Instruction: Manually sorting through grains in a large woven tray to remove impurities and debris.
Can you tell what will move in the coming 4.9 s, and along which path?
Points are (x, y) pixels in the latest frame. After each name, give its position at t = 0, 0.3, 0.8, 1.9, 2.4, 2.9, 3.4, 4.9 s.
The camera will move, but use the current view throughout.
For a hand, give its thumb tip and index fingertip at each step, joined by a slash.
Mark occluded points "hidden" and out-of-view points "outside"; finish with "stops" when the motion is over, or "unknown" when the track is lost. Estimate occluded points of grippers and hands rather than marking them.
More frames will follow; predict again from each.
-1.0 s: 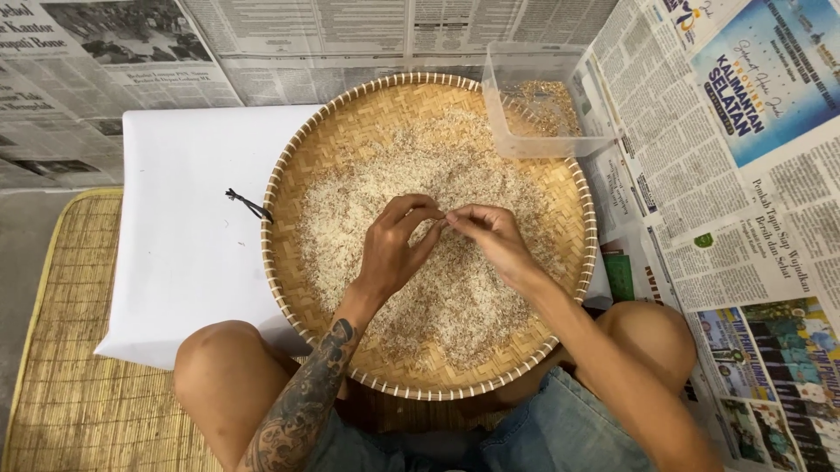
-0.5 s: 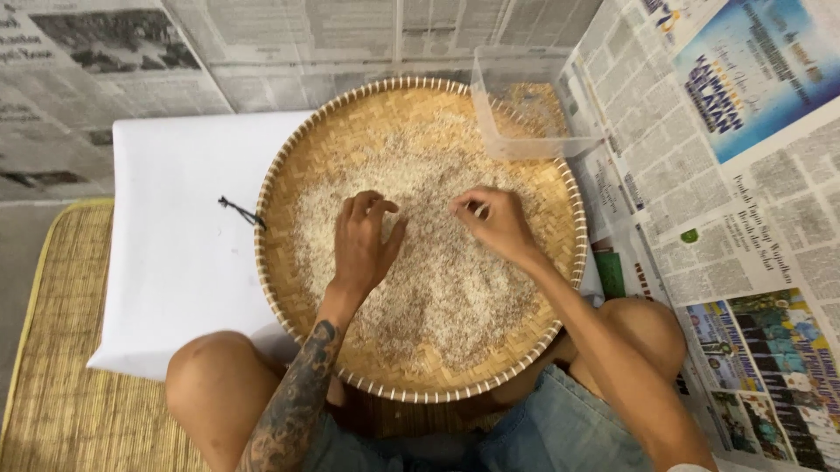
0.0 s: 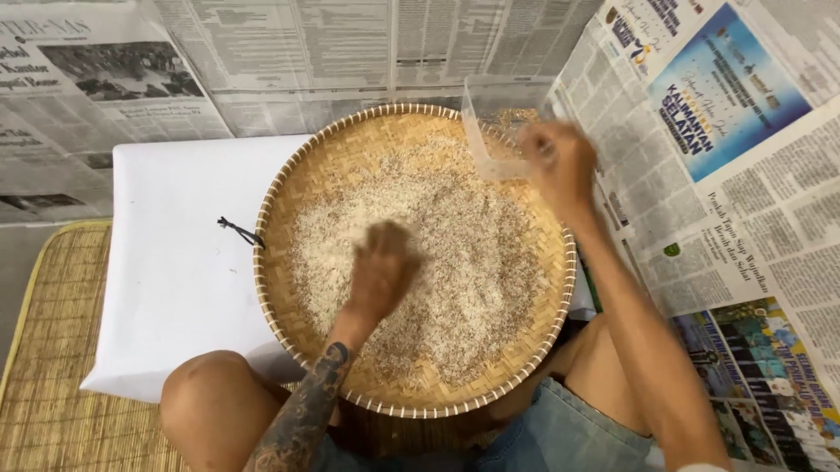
left hand: (416, 254)/(410, 236) (427, 269)/(434, 269) (350, 243)/(346, 237) (383, 236)/(383, 230) (414, 240)/(416, 235) (417, 242)/(415, 242) (407, 235)/(407, 237) (471, 295)/(480, 269)
right hand: (522, 138)/(526, 141) (432, 257)/(428, 250) (388, 238)/(385, 220) (424, 234)/(415, 236) (431, 234)/(421, 237) (425, 240)/(421, 244) (442, 232)/(435, 229) (484, 202)/(482, 202)

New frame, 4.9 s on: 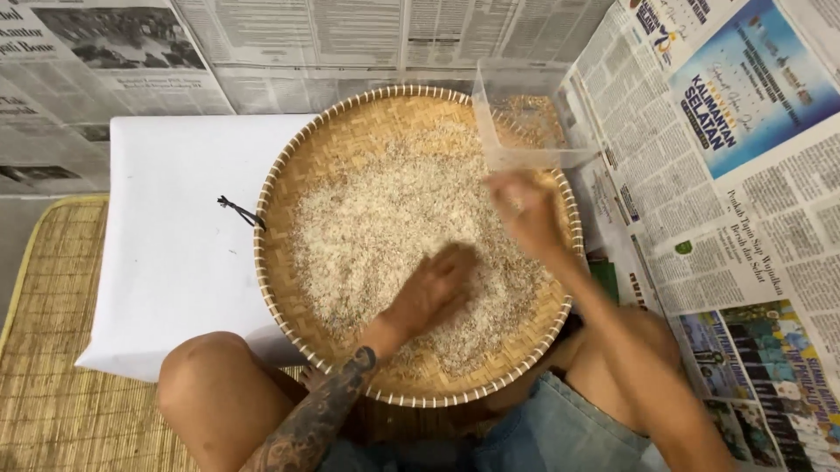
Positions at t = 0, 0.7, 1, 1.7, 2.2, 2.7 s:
left hand: (475, 286)/(485, 259) (431, 259)/(427, 229) (504, 327)/(525, 305) (550, 292)/(565, 266) (439, 203)/(442, 190) (401, 223)/(390, 191)
right hand: (490, 189)/(488, 190) (468, 232)/(454, 214) (507, 218)/(498, 204) (534, 208)/(527, 200) (534, 208)/(526, 200) (510, 223)/(518, 202)

